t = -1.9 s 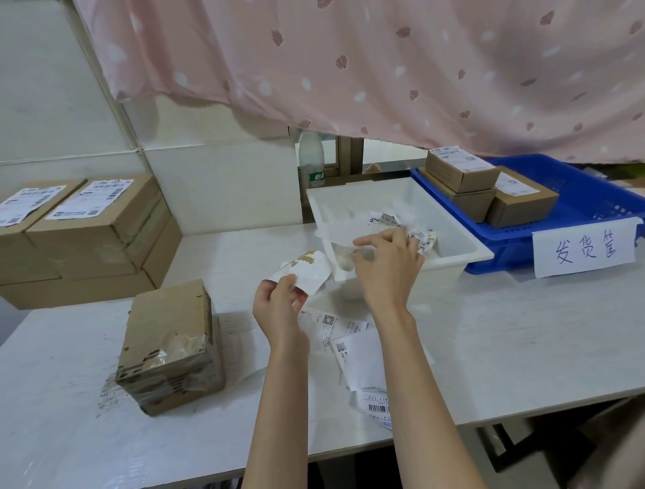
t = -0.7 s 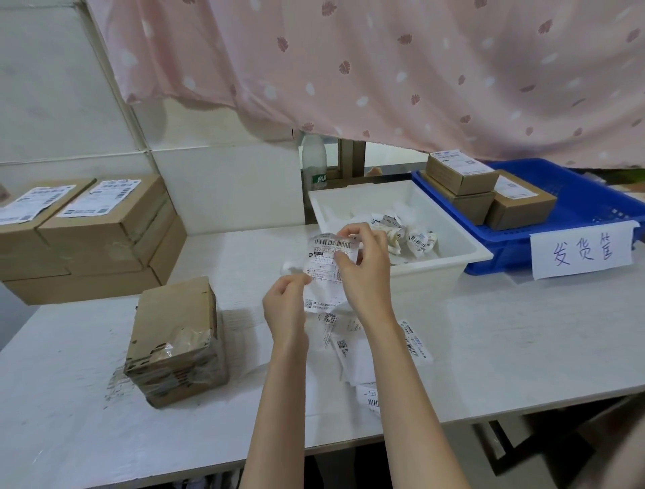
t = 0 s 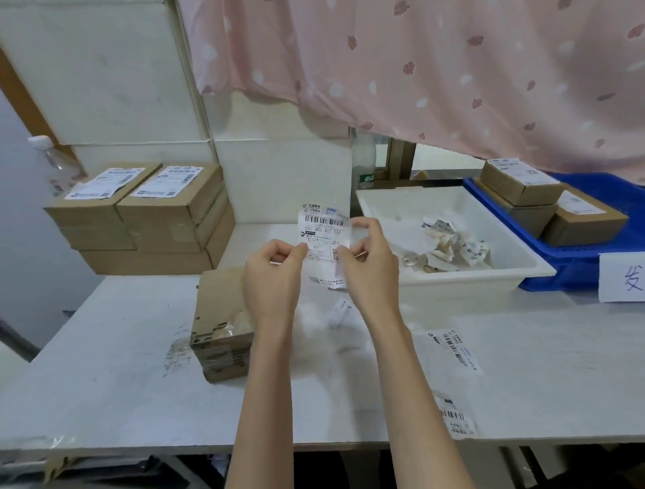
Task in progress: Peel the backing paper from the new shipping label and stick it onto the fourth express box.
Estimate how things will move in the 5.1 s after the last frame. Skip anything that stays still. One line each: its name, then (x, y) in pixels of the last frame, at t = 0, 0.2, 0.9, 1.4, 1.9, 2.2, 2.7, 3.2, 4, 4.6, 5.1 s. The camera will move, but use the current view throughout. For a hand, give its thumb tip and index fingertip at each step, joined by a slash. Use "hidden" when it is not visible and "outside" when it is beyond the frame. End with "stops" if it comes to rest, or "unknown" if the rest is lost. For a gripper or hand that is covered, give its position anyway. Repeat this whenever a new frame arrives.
small taped cardboard box: (222, 323) (222, 323) (222, 323) (222, 323) (222, 323) (222, 323) (236, 332) (235, 330) (239, 332) (241, 325) (238, 327)
new white shipping label: (324, 246) (266, 260) (230, 293) (231, 297) (235, 298) (233, 297) (237, 300) (238, 304) (243, 305) (248, 298) (245, 300)
left hand: (302, 244)/(300, 261) (249, 263)/(247, 277) (215, 297)/(205, 311) (210, 306)/(205, 313) (223, 307)/(212, 319) (221, 309)/(192, 328) (229, 292)/(225, 282) (216, 275)/(221, 287) (227, 276)/(230, 289) (249, 292)/(209, 291) (244, 328)/(225, 302)
right hand: (340, 246)/(347, 222) (286, 258)/(307, 248) (251, 281)/(242, 281) (251, 288)/(238, 287) (253, 295)/(263, 262) (254, 294)/(259, 269) (235, 296)/(247, 279) (248, 255)/(262, 279) (243, 285)/(253, 279) (259, 322)/(267, 275) (262, 332)/(262, 282)

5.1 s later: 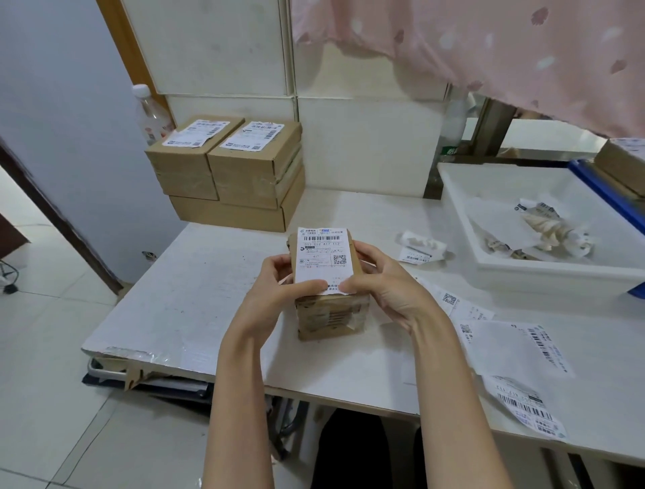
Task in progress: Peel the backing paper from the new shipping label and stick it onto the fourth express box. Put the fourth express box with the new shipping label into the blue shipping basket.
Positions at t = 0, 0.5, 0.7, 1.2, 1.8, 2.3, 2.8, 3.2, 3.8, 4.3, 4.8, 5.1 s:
small taped cardboard box: (329, 284) (328, 285) (328, 285) (333, 286) (335, 290) (344, 280) (351, 279) (431, 262) outside outside outside outside
new white shipping label: (324, 260) (324, 261) (325, 263) (329, 260) (331, 268) (343, 256) (350, 252) (444, 230) outside outside outside outside
left hand: (326, 287)/(302, 260) (314, 274)/(301, 260) (319, 283)/(294, 257) (320, 235)/(303, 245) (291, 246)/(300, 247) (324, 250)/(294, 252) (341, 263)/(316, 271) (398, 230)/(377, 245) outside outside outside outside
right hand: (342, 294)/(340, 246) (326, 295)/(339, 245) (341, 296)/(341, 249) (330, 239)/(351, 248) (357, 227)/(358, 248) (345, 268)/(358, 243) (361, 259)/(364, 248) (427, 233)/(428, 220) outside outside outside outside

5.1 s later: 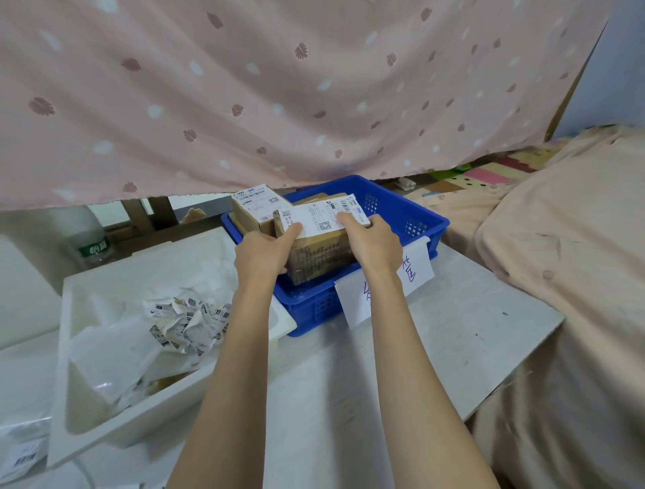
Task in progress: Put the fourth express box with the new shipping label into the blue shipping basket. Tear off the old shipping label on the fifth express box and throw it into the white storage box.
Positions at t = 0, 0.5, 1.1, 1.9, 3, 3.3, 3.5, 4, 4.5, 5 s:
small taped cardboard box: (319, 239) (309, 258) (305, 265) (251, 300) hidden hidden hidden hidden hidden hidden
new white shipping label: (322, 216) (310, 240) (305, 257) (250, 293) hidden hidden hidden hidden hidden hidden
left hand: (298, 222)/(288, 248) (291, 243)/(263, 261) (294, 262)/(258, 259) outside outside outside outside outside outside outside
right hand: (345, 210)/(357, 223) (336, 227)/(347, 242) (333, 243)/(349, 255) outside outside outside outside outside outside outside

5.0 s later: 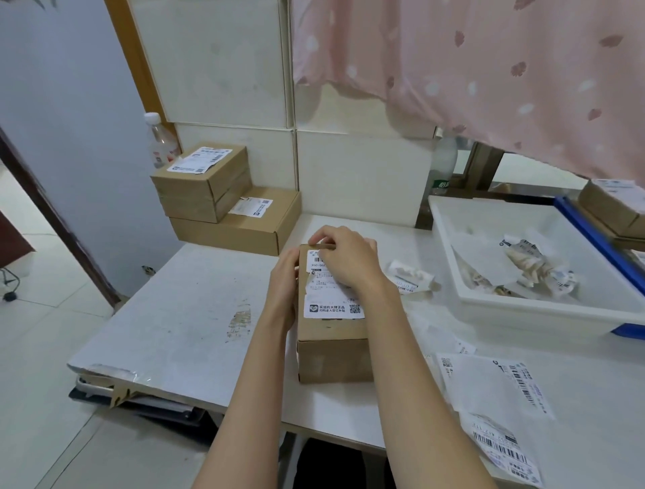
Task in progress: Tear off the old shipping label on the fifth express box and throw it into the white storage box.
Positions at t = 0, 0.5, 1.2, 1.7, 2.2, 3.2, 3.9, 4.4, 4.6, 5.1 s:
right hand: (329, 251)/(307, 244) (326, 250)/(309, 246) (321, 249)/(316, 248) (319, 244)/(318, 254) (317, 239)/(332, 240) (316, 253)/(307, 243) (339, 247)/(321, 228) (338, 252)/(327, 253) (344, 252)/(331, 250) (340, 253)/(335, 254)

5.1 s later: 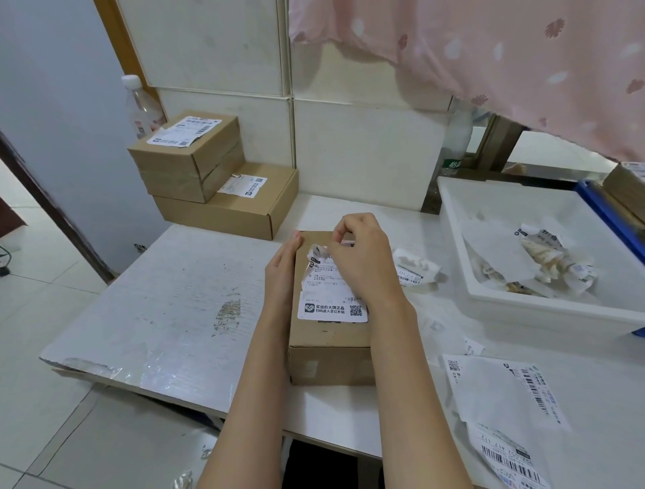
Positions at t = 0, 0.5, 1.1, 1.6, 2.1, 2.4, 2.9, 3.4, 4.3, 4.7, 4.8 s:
left hand: (304, 238)/(314, 241) (303, 236)/(303, 234) (304, 240)/(303, 234) (303, 237)/(303, 233) (303, 236)/(305, 232) (304, 237)/(302, 233) (303, 237)/(309, 233) (304, 236)/(314, 248) (305, 234)/(316, 243) (302, 231)/(315, 238) (303, 233)/(313, 235)
right hand: (338, 242)/(333, 243) (360, 248)/(340, 241) (369, 247)/(357, 235) (367, 240)/(357, 237) (362, 242)/(354, 252) (367, 236)/(376, 229) (354, 243)/(349, 254) (352, 242)/(352, 257) (344, 242)/(353, 262) (338, 257)/(306, 247) (337, 258)/(322, 253)

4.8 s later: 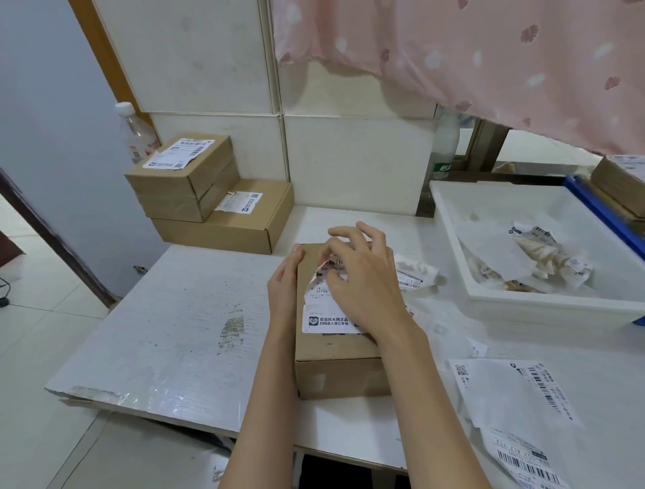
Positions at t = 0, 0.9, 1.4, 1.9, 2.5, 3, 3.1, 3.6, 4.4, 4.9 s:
old worn shipping label: (326, 299) (329, 290) (332, 290) (331, 290) (334, 289) (336, 290) (336, 290) (337, 290) (334, 279) (338, 287)
left hand: (300, 245)/(311, 247) (301, 249)/(307, 245) (300, 249)/(305, 244) (301, 249)/(304, 245) (302, 249)/(311, 263) (300, 248)/(302, 243) (300, 249)/(302, 242) (300, 249)/(302, 243) (301, 249)/(305, 247) (299, 250)/(306, 250)
right hand: (336, 268)/(321, 265) (320, 273)/(325, 282) (326, 272)/(328, 283) (319, 279)/(326, 267) (300, 282)/(311, 282) (314, 296)/(314, 304) (313, 292)/(315, 305) (319, 291)/(322, 308) (297, 307)/(334, 311) (315, 303)/(331, 312)

